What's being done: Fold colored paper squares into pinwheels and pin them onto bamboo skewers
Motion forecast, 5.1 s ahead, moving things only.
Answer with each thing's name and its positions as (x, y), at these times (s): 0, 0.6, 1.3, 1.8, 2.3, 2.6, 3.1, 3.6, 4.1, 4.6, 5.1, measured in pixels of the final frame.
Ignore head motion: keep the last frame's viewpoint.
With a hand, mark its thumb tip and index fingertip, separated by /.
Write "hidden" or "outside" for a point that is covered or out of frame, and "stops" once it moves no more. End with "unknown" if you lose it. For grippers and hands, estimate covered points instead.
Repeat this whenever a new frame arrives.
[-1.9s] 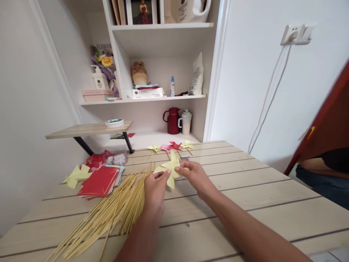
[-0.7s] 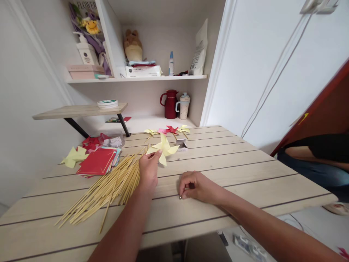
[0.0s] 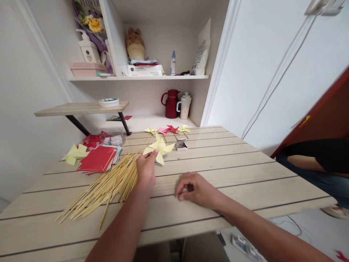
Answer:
small metal thumbtack: hidden hidden hidden (180, 195) (179, 187) (178, 182) (178, 175) stops
right hand: (178, 199)/(177, 197) (178, 196)/(174, 196) (178, 194)/(170, 200) (183, 195)/(178, 197) (182, 196)/(179, 196) (179, 176)/(177, 180) (181, 175)/(177, 172) (180, 170)/(173, 169) (178, 177)/(177, 175) (184, 176)/(177, 172) (182, 169)/(182, 177)

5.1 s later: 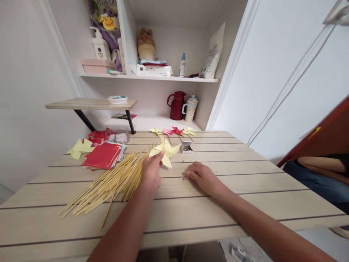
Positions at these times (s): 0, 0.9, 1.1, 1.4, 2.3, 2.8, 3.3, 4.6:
pale yellow paper pinwheel: (165, 151) (165, 152) (165, 152) (165, 151) (166, 152) (165, 152) (167, 152) (175, 150)
small metal thumbtack: (183, 178) (180, 174) (180, 174) (180, 175) (178, 177) (180, 178) (184, 159) hidden
left hand: (166, 151)/(163, 153) (166, 151)/(164, 153) (166, 152)/(164, 153) (166, 152)/(163, 153) (166, 152)/(163, 153) (166, 152)/(163, 153) (168, 152)/(166, 153) (175, 152)/(172, 151)
right hand: (187, 172)/(186, 180) (184, 175)/(180, 175) (184, 177)/(180, 175) (183, 176)/(179, 176) (182, 177)/(178, 178) (182, 176)/(180, 179) (183, 159)/(184, 161) (181, 154)/(181, 157)

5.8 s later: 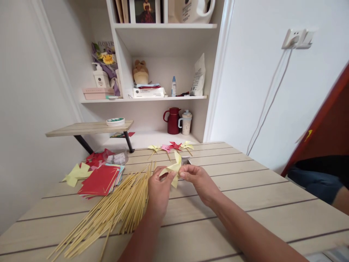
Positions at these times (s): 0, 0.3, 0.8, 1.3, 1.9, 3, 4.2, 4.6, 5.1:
pale yellow paper pinwheel: (175, 167) (175, 168) (175, 169) (168, 170) (164, 169) (172, 171) (174, 172) (174, 171) (177, 171)
left hand: (175, 172)/(172, 170) (175, 172)/(173, 171) (176, 171)/(173, 169) (168, 171)/(166, 170) (165, 170)/(163, 171) (171, 172)/(169, 173) (174, 173)/(171, 172) stops
right hand: (179, 174)/(182, 176) (179, 175)/(181, 176) (179, 173)/(181, 175) (183, 172)/(184, 174) (185, 190)/(183, 193) (179, 177)/(179, 180) (181, 174)/(183, 179) (181, 175)/(183, 181) (179, 173)/(180, 160)

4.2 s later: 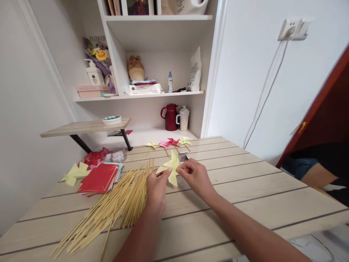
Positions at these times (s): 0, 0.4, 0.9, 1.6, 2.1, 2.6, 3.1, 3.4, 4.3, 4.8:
pale yellow paper pinwheel: (172, 167) (171, 167) (175, 167) (178, 167) (178, 167) (178, 168) (176, 168) (171, 166) (162, 164) (162, 164)
left hand: (172, 169)/(169, 168) (173, 168)/(171, 167) (174, 168)/(172, 166) (178, 169)/(171, 162) (172, 172)/(173, 164) (174, 171)/(175, 169) (175, 170)/(175, 168) (170, 169)/(169, 166) (162, 168)/(160, 165) (163, 168)/(161, 165)
right hand: (179, 169)/(181, 174) (179, 170)/(181, 176) (177, 168)/(178, 156) (180, 168)/(178, 170) (182, 166)/(183, 172) (180, 169)/(180, 171) (179, 169)/(179, 171) (185, 163)/(183, 154) (184, 188)/(182, 185) (184, 188)/(184, 189)

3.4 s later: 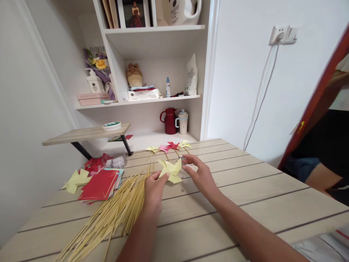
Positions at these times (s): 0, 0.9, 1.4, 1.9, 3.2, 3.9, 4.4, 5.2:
pale yellow paper pinwheel: (171, 171) (163, 169) (162, 169) (169, 168) (181, 170) (186, 174) (181, 176) (180, 176)
left hand: (170, 174)/(169, 171) (163, 173)/(160, 169) (163, 173)/(161, 170) (168, 172)/(166, 169) (179, 176)/(180, 176) (179, 176)/(181, 180) (178, 176)/(179, 179) (174, 176)/(176, 175)
right hand: (185, 167)/(183, 158) (185, 193)/(183, 189) (185, 193)/(185, 194) (180, 179)/(181, 182) (184, 176)/(185, 179) (184, 175)/(187, 161) (183, 175)/(183, 175) (182, 174)/(181, 174)

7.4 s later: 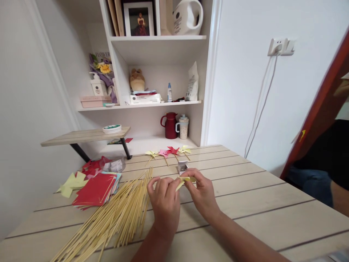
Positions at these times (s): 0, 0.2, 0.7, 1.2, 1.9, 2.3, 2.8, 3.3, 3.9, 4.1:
pale yellow paper pinwheel: (184, 181) (186, 186) (191, 188) (189, 190) (201, 167) (195, 173) stops
left hand: (174, 184)/(182, 182) (174, 186)/(183, 184) (175, 186)/(185, 185) (171, 186)/(183, 185) (163, 187)/(168, 183) (138, 196)/(142, 199) (142, 199)/(138, 202) (138, 196)/(137, 203) (149, 179)/(151, 181) (143, 179)/(148, 182)
right hand: (185, 177)/(183, 179) (188, 179)/(185, 181) (194, 180)/(186, 183) (192, 180)/(186, 184) (200, 167)/(200, 168) (195, 172)/(194, 174) stops

